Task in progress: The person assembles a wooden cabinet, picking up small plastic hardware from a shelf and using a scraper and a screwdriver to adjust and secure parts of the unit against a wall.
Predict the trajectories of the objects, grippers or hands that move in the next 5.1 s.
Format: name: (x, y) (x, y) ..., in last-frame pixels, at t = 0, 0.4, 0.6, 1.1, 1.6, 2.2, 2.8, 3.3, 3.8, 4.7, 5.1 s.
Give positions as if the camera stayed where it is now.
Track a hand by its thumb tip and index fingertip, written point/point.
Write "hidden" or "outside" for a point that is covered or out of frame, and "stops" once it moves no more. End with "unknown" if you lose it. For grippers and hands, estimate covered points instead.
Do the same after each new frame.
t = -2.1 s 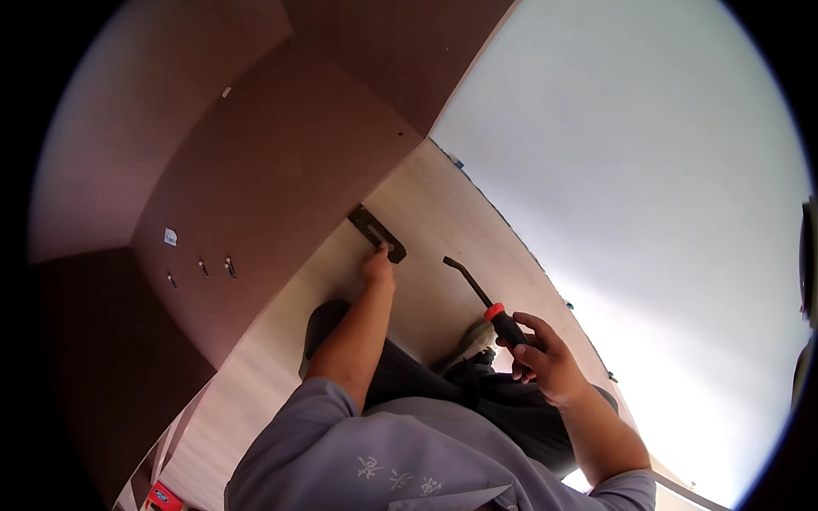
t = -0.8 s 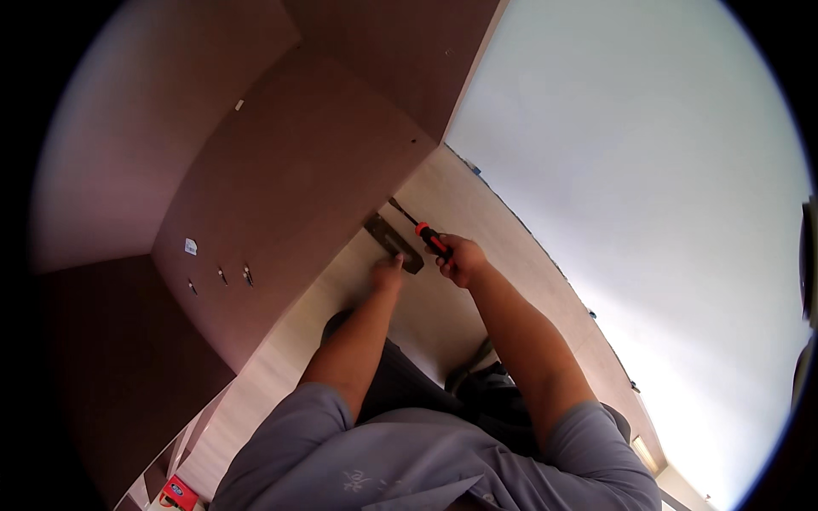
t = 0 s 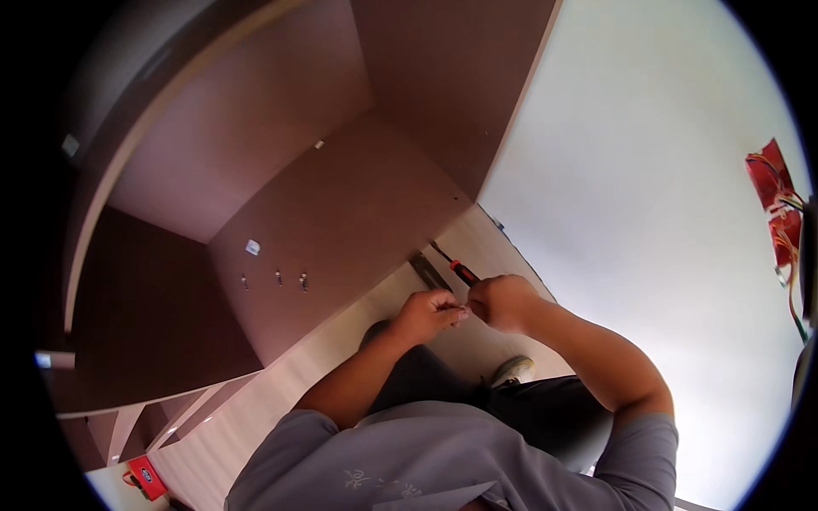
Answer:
small white plastic shim: (320, 144) (320, 144) (320, 144) (320, 144) (320, 144) (348, 187) hidden hidden hidden hidden hidden
small white plastic shim: (461, 308) (454, 371) (443, 389) (354, 267) (327, 245) (300, 221) stops
small white plastic shim: hidden (462, 356) (451, 368) hidden hidden hidden hidden (472, 224) stops
left hand: (462, 312)/(461, 311) (447, 361)/(447, 356) (436, 373)/(435, 369) (355, 270)/(351, 269) (332, 161)/(316, 151) (340, 189)/(339, 185) (440, 290)/(442, 281) (411, 324)/(428, 312) (411, 325)/(427, 312) (413, 322)/(429, 311) (412, 319)/(426, 305)
right hand: (477, 308)/(482, 306) (474, 357)/(486, 353) (462, 368)/(473, 364) (503, 354)/(504, 338) (539, 376)/(542, 371) (523, 357)/(523, 356) (481, 273)/(482, 270) (473, 233)/(471, 229) (470, 230)/(470, 225) (459, 322)/(466, 304) (443, 310)/(452, 293)

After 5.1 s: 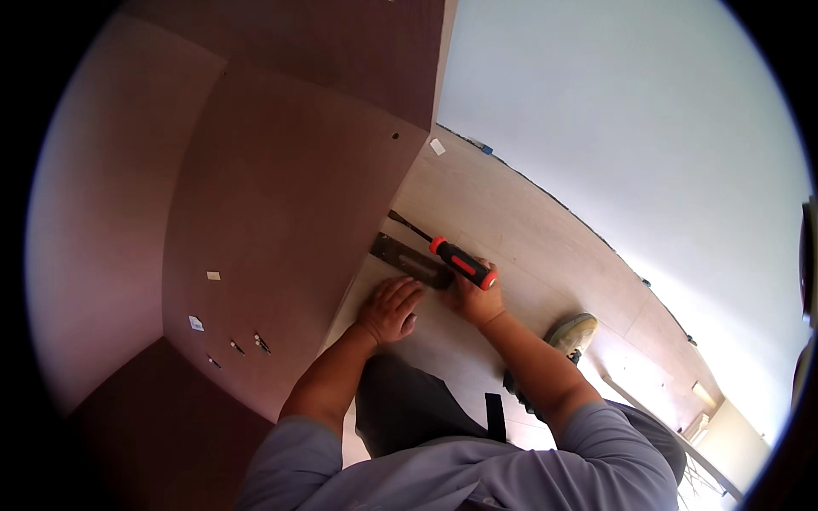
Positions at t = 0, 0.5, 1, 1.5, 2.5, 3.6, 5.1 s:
red and black bent-tip screwdriver: (442, 248) (442, 248) (442, 249) (442, 244) (453, 222) stops
left hand: (411, 317)/(421, 294) (406, 306)/(409, 281) (407, 308)/(414, 281) (405, 307)/(414, 279) (405, 309)/(412, 281) (511, 258)/(510, 226) (514, 258)/(511, 243)
right hand: (446, 291)/(450, 264) (441, 299)/(452, 273) (467, 289)/(473, 267) (467, 280)/(471, 247) (457, 181)/(445, 156) (452, 184)/(442, 156) (453, 178)/(444, 148)

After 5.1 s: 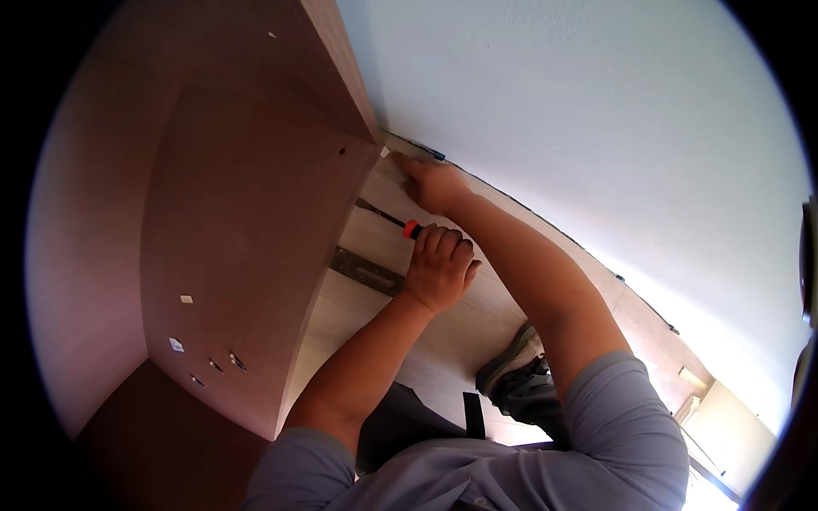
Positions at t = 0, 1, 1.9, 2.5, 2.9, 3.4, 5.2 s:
red and black bent-tip screwdriver: (414, 230) (412, 231) (437, 240) (597, 405) (551, 410) (491, 422) (610, 394)
flat slotted metal scraper: (367, 272) (367, 272) (367, 272) (397, 279) (372, 356) (308, 450) (553, 507)
small white plastic shim: (187, 299) (187, 299) (187, 299) (187, 299) (187, 299) (187, 299) (278, 313)
left hand: (473, 264)/(468, 250) (470, 263)/(470, 241) (496, 317)/(497, 290) (403, 278)/(410, 281) (375, 359)/(378, 357) (319, 446)/(318, 440) (273, 314)/(273, 308)
right hand: (408, 185)/(398, 155) (384, 157)/(378, 157) (436, 240)/(434, 255) (607, 463)/(603, 429) (576, 495)/(570, 471) (528, 510)/(498, 507) (560, 491)/(595, 454)

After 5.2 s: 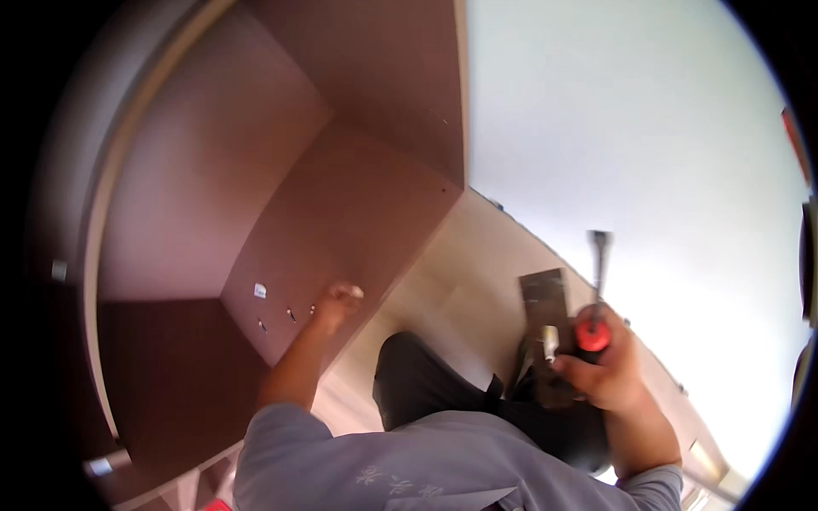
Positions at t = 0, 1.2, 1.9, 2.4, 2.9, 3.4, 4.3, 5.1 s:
red and black bent-tip screwdriver: (593, 326) (394, 458) (394, 450) (393, 442) (393, 449) (397, 452) (367, 460) (378, 504)
flat slotted metal scraper: (548, 336) (379, 475) (386, 460) (385, 455) (380, 461) (383, 465) (352, 483) (326, 490)
small white plastic shim: (357, 293) hidden outside hidden hidden hidden hidden hidden
left hand: (352, 292)/(353, 288) outside outside outside unknown
right hand: (557, 364)/(577, 327) (402, 475)/(388, 459) (402, 466)/(388, 446) (400, 460)/(388, 439) (398, 466)/(386, 445) (400, 471)/(387, 447) (375, 484)/(366, 459) outside/(383, 501)

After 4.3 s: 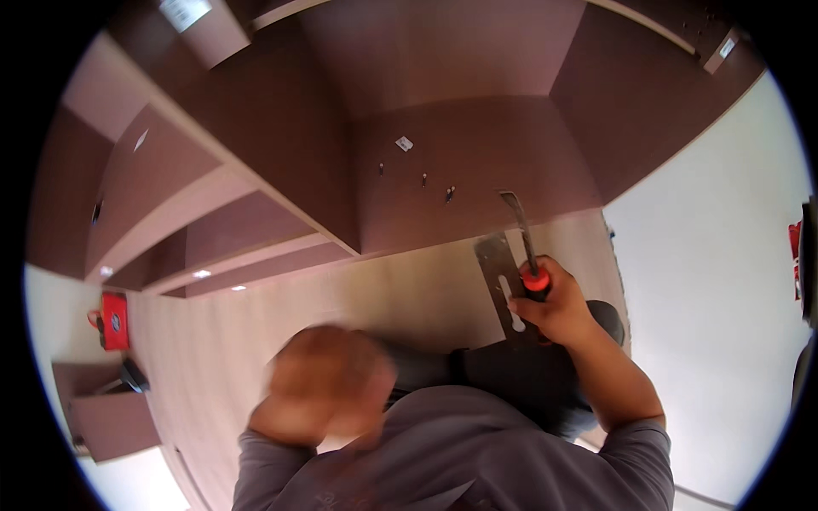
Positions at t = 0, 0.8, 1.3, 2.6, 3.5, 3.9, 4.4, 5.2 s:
red and black bent-tip screwdriver: (534, 273) (460, 346) (451, 347) (413, 330) (373, 309) (372, 289) (359, 287) (383, 295)
flat slotted metal scraper: (506, 286) (354, 324) (341, 296) (343, 281) (342, 281) (349, 290) stops
left hand: (392, 379)/(399, 387) (353, 344)/(361, 347) (339, 300)/(345, 301) (339, 282)/(340, 288) (339, 283)/(341, 289) (344, 297)/(344, 299) stops
right hand: (512, 305)/(523, 278) (453, 375)/(462, 348) (453, 371)/(456, 346) (408, 339)/(414, 338) (371, 316)/(372, 314) (371, 297)/(374, 295) (358, 290)/(361, 294) (388, 303)/(385, 302)

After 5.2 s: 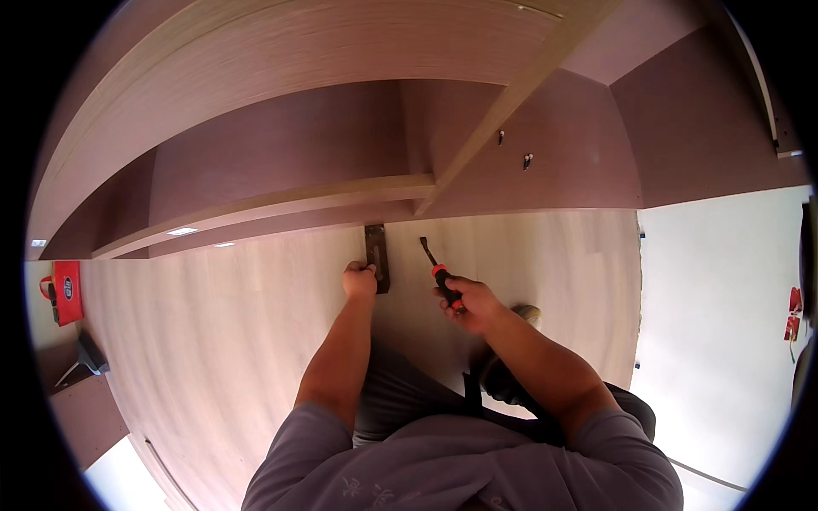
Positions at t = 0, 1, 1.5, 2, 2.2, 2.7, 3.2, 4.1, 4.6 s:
red and black bent-tip screwdriver: (440, 271) (484, 250) (555, 269) (497, 276) (466, 256) (460, 255) (459, 252) (458, 259) (453, 261)
flat slotted metal scraper: (377, 258) (442, 264) (472, 244) (462, 248) (462, 241) (470, 245) stops
left hand: (372, 266)/(369, 268) (435, 264)/(434, 271) (464, 248)/(460, 252) (452, 259)/(448, 259) (451, 258)/(450, 259) (452, 266)/(458, 266) (447, 257)/(457, 254) (444, 255)/(442, 259) (443, 269)/(437, 267)
right hand: (449, 282)/(440, 280) (490, 261)/(484, 257) (561, 285)/(553, 274) (509, 289)/(497, 283) (474, 266)/(466, 267) (460, 264)/(456, 266) (459, 257)/(456, 261) (458, 267)/(455, 263) (448, 281)/(454, 272)

